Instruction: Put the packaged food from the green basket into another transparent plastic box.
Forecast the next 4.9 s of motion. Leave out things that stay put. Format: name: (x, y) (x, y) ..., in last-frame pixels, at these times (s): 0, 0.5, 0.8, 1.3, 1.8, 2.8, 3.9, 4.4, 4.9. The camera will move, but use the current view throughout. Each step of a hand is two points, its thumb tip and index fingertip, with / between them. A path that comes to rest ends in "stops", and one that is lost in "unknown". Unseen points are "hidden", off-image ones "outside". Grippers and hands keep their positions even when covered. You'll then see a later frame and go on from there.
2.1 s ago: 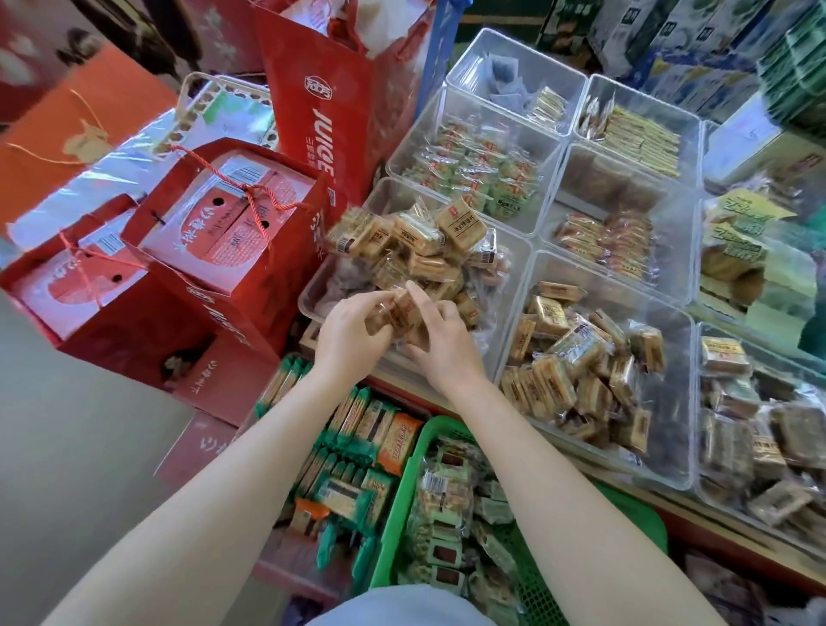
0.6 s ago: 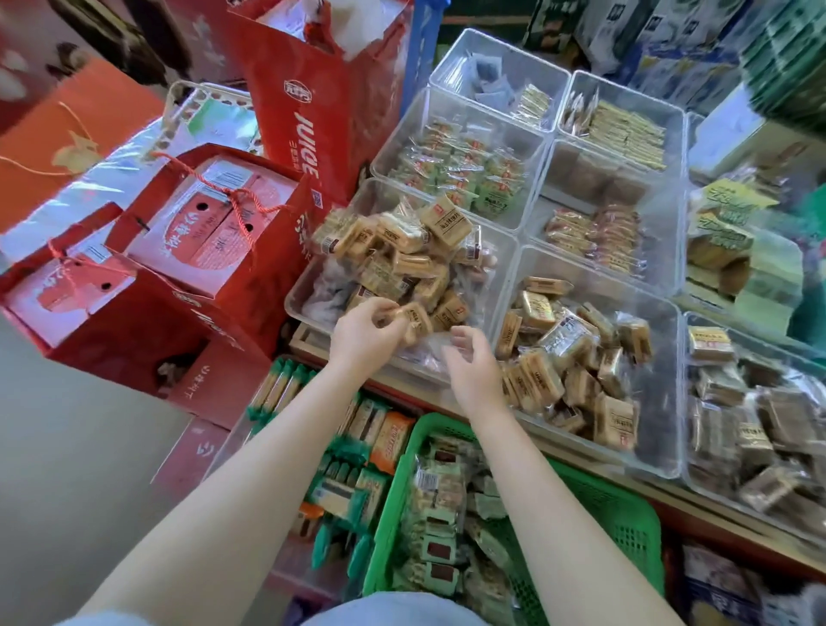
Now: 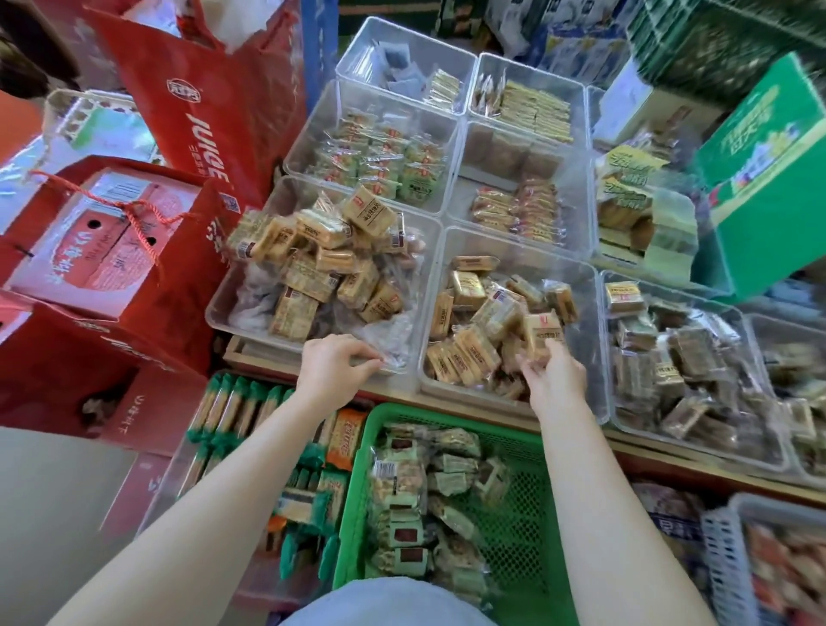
tan wrapped snack packet: (294, 314) (298, 307) (306, 302) (427, 327) (494, 268) stops
tan wrapped snack packet: (310, 280) (310, 280) (310, 280) (310, 280) (320, 297) (339, 327) (537, 304) stops
tan wrapped snack packet: (359, 284) (359, 284) (359, 284) (359, 284) (359, 284) (359, 284) (359, 284) (351, 283) (384, 276)
left hand: (381, 363)/(379, 362) (317, 325)/(282, 299) (312, 311)/(286, 291) (396, 302)/(396, 311) (330, 303)/(314, 276) (341, 341)/(323, 318) (406, 351)/(398, 312) (335, 305)/(339, 274) (350, 339)/(333, 336)
right hand: (542, 343)/(543, 348) (449, 348)/(434, 341) (390, 346)/(374, 347) (413, 340)/(421, 324) (473, 289)/(483, 289) (371, 321)/(367, 302) (533, 311)/(538, 309) (350, 315)/(350, 269) (393, 290)/(391, 261)

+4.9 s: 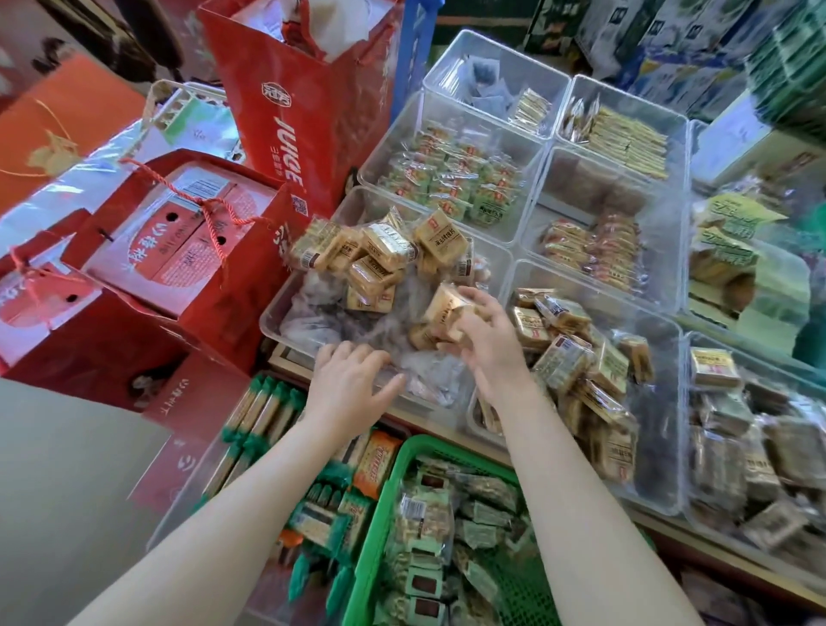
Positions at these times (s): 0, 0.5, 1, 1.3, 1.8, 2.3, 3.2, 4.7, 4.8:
tan wrapped snack packet: (448, 310) (566, 317) (553, 339) hidden hidden hidden hidden hidden hidden
tan wrapped snack packet: (423, 336) (423, 336) (429, 338) (506, 312) (568, 339) hidden hidden hidden hidden
tan wrapped snack packet: (387, 244) (387, 244) (387, 244) (387, 244) (387, 244) (387, 244) (477, 364) hidden hidden
tan wrapped snack packet: (372, 275) (372, 275) (372, 275) (372, 275) (372, 275) (372, 275) (372, 275) (417, 295) (460, 327)
left hand: (402, 371)/(383, 361) (421, 393)/(391, 347) (423, 387)/(393, 335) (421, 388)/(393, 339) (423, 391)/(393, 350) (421, 375)/(380, 308) (440, 348)/(430, 336) (422, 330)/(403, 277) (455, 361)/(453, 299)
right hand: (456, 326)/(458, 294) (530, 339)/(551, 310) (458, 332)/(444, 308) (507, 327)/(516, 307) (538, 375)/(546, 341) (443, 310)/(444, 271) (493, 377)/(487, 351) (476, 326)/(467, 329) (486, 315)/(468, 319)

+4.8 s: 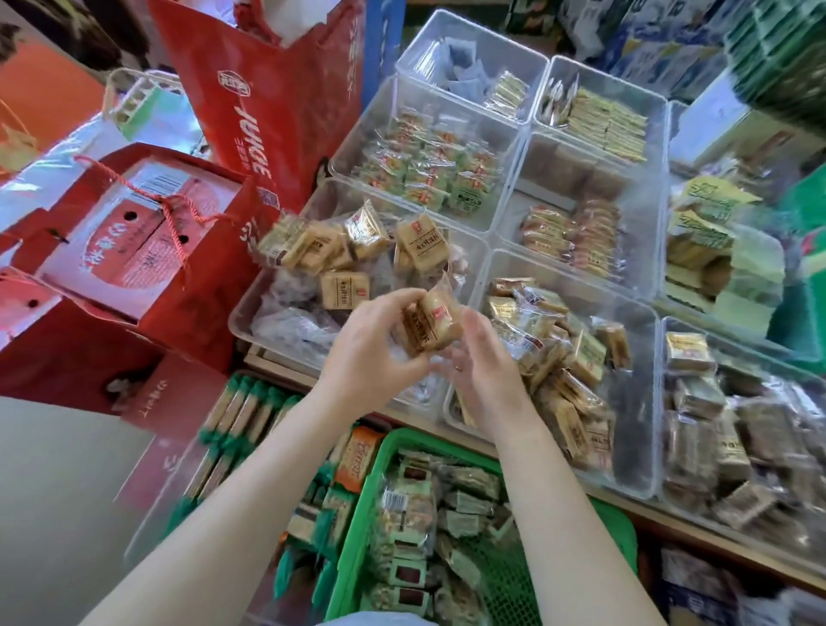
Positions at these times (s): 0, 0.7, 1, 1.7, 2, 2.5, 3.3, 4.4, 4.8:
tan wrapped snack packet: (430, 321) (550, 319) hidden hidden hidden hidden hidden hidden hidden
tan wrapped snack packet: (422, 241) (422, 241) (419, 238) (490, 338) (590, 366) stops
tan wrapped snack packet: hidden hidden hidden (437, 254) (437, 254) (437, 254) (519, 269) (505, 292) (505, 292)
tan wrapped snack packet: hidden hidden hidden (407, 245) (407, 245) (407, 245) (407, 245) (435, 287) (591, 398)
left hand: (426, 356)/(422, 293) (430, 343)/(430, 323) (390, 306)/(391, 292) (466, 334)/(457, 308) (480, 392)/(464, 345) (361, 304)/(343, 272) (364, 297)/(348, 281) (351, 299)/(324, 277) (404, 341)/(385, 316)
right hand: (455, 309)/(440, 312) (545, 317)/(551, 309) (419, 273)/(435, 231) (498, 348)/(500, 331) (560, 389)/(596, 351) (448, 301)/(453, 271) (518, 273)/(529, 249) (441, 289)/(432, 278) (608, 396)/(616, 383)

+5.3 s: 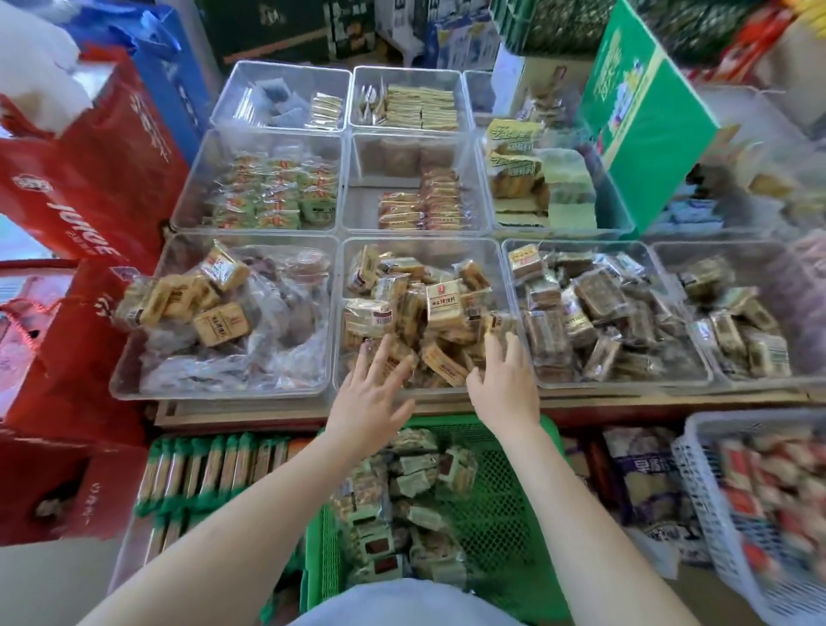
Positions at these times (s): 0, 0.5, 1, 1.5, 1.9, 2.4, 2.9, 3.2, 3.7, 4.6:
tan wrapped snack packet: (221, 324) (221, 324) (221, 324) (234, 291) (367, 247) (379, 253) stops
tan wrapped snack packet: (223, 267) (223, 267) (223, 267) (223, 267) (223, 267) (216, 265) (220, 270) (222, 270) (251, 327) (439, 352)
left hand: (416, 398)/(411, 353) (395, 377)/(404, 351) (225, 360)/(222, 364) (221, 355)/(218, 372) (222, 356)/(221, 378) (225, 355)/(222, 373) (223, 358)/(223, 380) (219, 347)/(226, 361) (248, 321)/(264, 327) (417, 361)/(401, 316)
right hand: (478, 365)/(491, 333) (474, 333)/(495, 297) (250, 326)/(245, 315) (239, 309)/(253, 282) (368, 262)/(392, 236) (231, 293)/(198, 258) (256, 279)/(253, 276) (247, 276)/(248, 268) (284, 331)/(280, 329) (456, 374)/(461, 340)

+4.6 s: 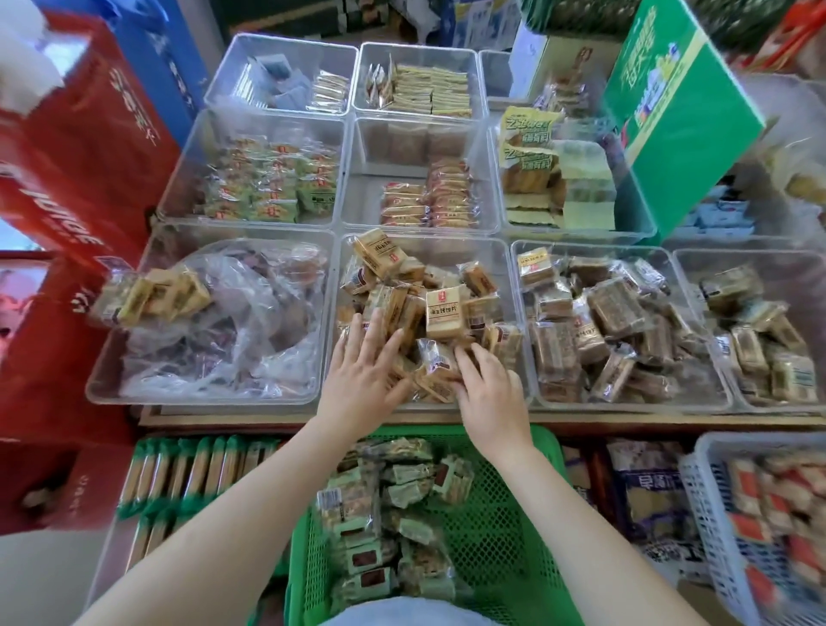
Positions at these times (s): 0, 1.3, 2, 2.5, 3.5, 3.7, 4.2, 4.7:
tan wrapped snack packet: (438, 365) (369, 357) hidden hidden hidden hidden hidden hidden
tan wrapped snack packet: (121, 298) (202, 332) (453, 373) (451, 310) stops
tan wrapped snack packet: (191, 294) (191, 294) (191, 294) (191, 294) (167, 292) (206, 318) (377, 275) (491, 256)
left hand: (414, 374)/(399, 324) (185, 309)/(209, 309) (388, 336)/(375, 297) (408, 359)/(393, 317) (160, 282)/(162, 275) (171, 304)/(215, 301) (333, 271)/(349, 268) (409, 342)/(381, 304)
right hand: (455, 388)/(462, 351) (260, 310)/(241, 323) (447, 357)/(441, 358) (454, 293)/(457, 288) (286, 336)/(292, 323) (284, 332)/(294, 324) (353, 289)/(363, 281) (491, 269)/(498, 241)

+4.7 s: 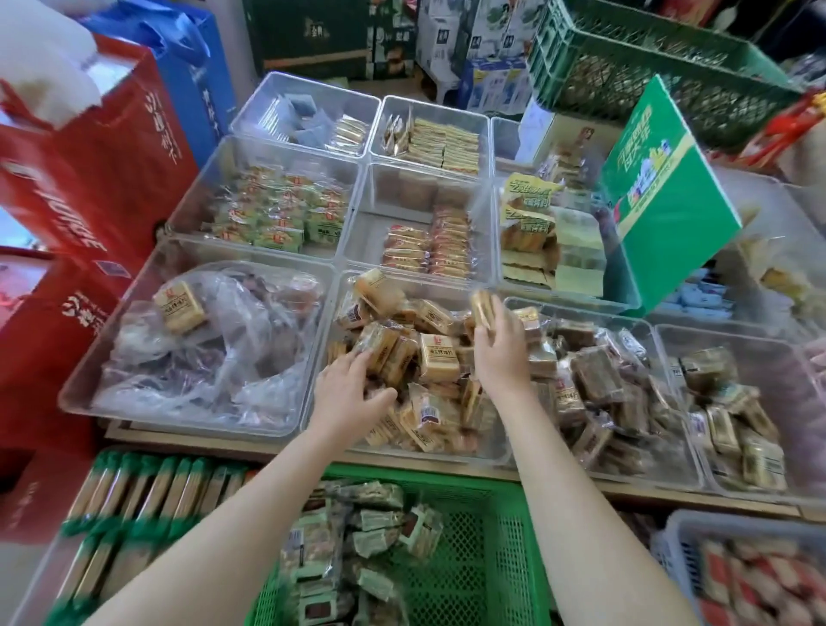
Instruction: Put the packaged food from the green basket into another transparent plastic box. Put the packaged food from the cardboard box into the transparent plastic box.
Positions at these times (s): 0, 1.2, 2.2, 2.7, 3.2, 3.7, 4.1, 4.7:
tan wrapped snack packet: (179, 306) (175, 296) (455, 376) (470, 349) (474, 355) (481, 364) (481, 364) hidden
left hand: (393, 385)/(371, 343) (210, 318)/(207, 312) (389, 400)/(371, 363) (408, 444)/(383, 376) (406, 442)/(381, 374) outside outside outside
right hand: (482, 323)/(491, 296) (278, 352)/(301, 314) (451, 381)/(462, 368) (473, 362)/(478, 342) (468, 378)/(480, 351) outside outside outside

